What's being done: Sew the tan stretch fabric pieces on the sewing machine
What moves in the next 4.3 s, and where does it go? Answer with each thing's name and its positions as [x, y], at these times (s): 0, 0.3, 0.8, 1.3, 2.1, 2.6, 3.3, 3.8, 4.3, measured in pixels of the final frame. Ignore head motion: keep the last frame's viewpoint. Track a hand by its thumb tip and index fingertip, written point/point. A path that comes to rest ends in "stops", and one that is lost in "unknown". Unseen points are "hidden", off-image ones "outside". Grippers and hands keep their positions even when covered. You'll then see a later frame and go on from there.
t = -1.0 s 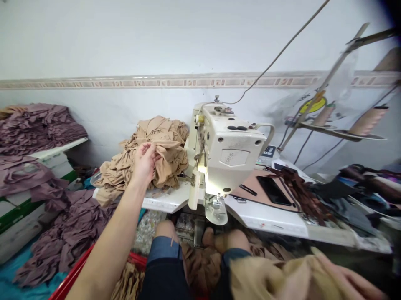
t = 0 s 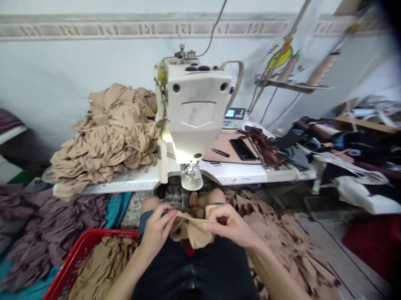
tan stretch fabric piece: [193, 231] [193, 238] [186, 230] [189, 223] [192, 206] [192, 203] [182, 199] [198, 247] [198, 235]
left hand: [174, 216]/[179, 215] [190, 228]/[186, 240] [184, 217]/[187, 208] [177, 206]/[184, 211] [184, 175]/[177, 177] [184, 170]/[177, 172] [167, 183]/[166, 188] [193, 236]/[191, 233] [190, 221]/[193, 215]
right hand: [204, 224]/[217, 233] [204, 222]/[206, 217] [199, 215]/[200, 225] [198, 206]/[197, 216] [204, 176]/[206, 186] [206, 176]/[207, 185] [184, 201]/[179, 209] [189, 252]/[203, 259] [204, 218]/[206, 229]

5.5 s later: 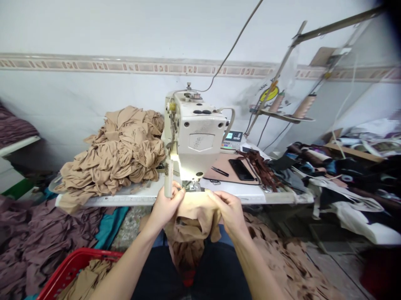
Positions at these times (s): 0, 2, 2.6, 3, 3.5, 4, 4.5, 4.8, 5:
tan stretch fabric piece: hidden [122, 168] [173, 267] [200, 266] [196, 259] [189, 238] [192, 224] [195, 218] [195, 216]
left hand: [185, 189]/[180, 189] [118, 162]/[115, 161] [173, 238]/[172, 230] [197, 259]/[200, 252] [191, 244]/[190, 254] [181, 222]/[190, 223] [185, 201]/[183, 208] [189, 188]/[182, 190] [191, 187]/[183, 188]
right hand: [208, 192]/[207, 197] [178, 247]/[181, 258] [179, 248]/[179, 249] [205, 251]/[209, 254] [195, 246]/[199, 252] [200, 223]/[199, 232] [203, 198]/[206, 209] [205, 189]/[208, 199] [205, 188]/[207, 197]

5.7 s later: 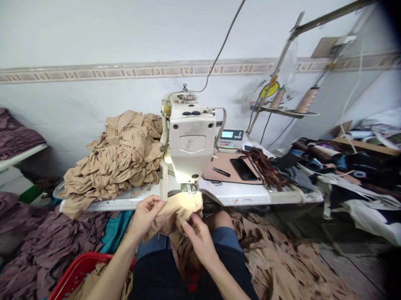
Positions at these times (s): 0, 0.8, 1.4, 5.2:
tan stretch fabric piece: [179, 217] [203, 293] [190, 250] hidden
left hand: [164, 202]/[163, 205] [210, 293]/[203, 276] [183, 232]/[190, 228] [151, 209]/[150, 208]
right hand: [185, 222]/[181, 221] [211, 284]/[216, 281] unknown

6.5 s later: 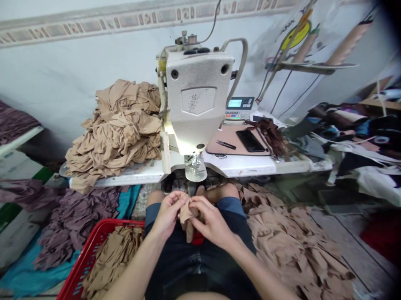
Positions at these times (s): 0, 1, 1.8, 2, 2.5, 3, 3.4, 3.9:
tan stretch fabric piece: [187, 217] [197, 221] [194, 201] [197, 197] [197, 189] [191, 194] [184, 189] [203, 224]
left hand: [187, 196]/[184, 196] [196, 211]/[194, 218] [185, 183]/[190, 190] [187, 177]/[185, 186] [185, 163]/[181, 164] [172, 176]/[171, 179] [167, 175]/[168, 181] [196, 214]/[195, 205]
right hand: [192, 216]/[188, 207] [202, 211]/[208, 219] [207, 179]/[211, 190] [205, 174]/[211, 185] [209, 161]/[214, 173] [215, 178]/[214, 181] [189, 190]/[183, 188] [199, 223]/[210, 234]

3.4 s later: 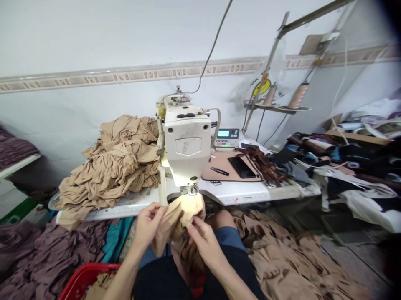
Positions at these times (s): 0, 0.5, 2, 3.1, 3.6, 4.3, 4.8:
tan stretch fabric piece: [182, 222] [203, 264] [194, 232] [210, 233] hidden hidden hidden
tan stretch fabric piece: hidden hidden hidden hidden [129, 159] [173, 257] [178, 245]
left hand: [165, 205]/[165, 212] [195, 251]/[193, 241] [186, 205]/[179, 208] [142, 190]/[146, 188] [127, 167]/[132, 169] [167, 223]/[167, 224] [177, 236]/[183, 230]
right hand: [186, 223]/[180, 220] [198, 263]/[210, 278] [204, 201]/[207, 210] [232, 229]/[229, 228] unknown

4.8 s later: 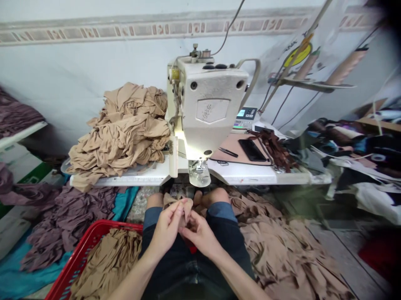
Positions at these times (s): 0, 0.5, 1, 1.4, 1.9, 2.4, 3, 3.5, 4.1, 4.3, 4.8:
tan stretch fabric piece: [183, 212] [203, 237] [197, 227] [197, 214] [199, 210] [201, 198] [193, 198] [190, 201] [205, 249] [198, 230] [202, 214]
left hand: [183, 205]/[188, 201] [195, 228]/[191, 235] [189, 218]/[192, 211] [186, 204]/[191, 200] [188, 188]/[191, 195] [193, 169]/[186, 171] [177, 181]/[175, 185] [177, 190]/[177, 197] [206, 239]/[199, 241] [193, 215]/[195, 209] [190, 192]/[193, 198]
right hand: [178, 226]/[181, 221] [200, 226]/[203, 233] [204, 212]/[209, 223] [207, 199]/[213, 212] [211, 183]/[213, 192] [215, 168]/[217, 177] [217, 190]/[215, 194] [198, 196]/[196, 206] [205, 235]/[215, 242] [208, 213]/[211, 223] [214, 192]/[213, 202]

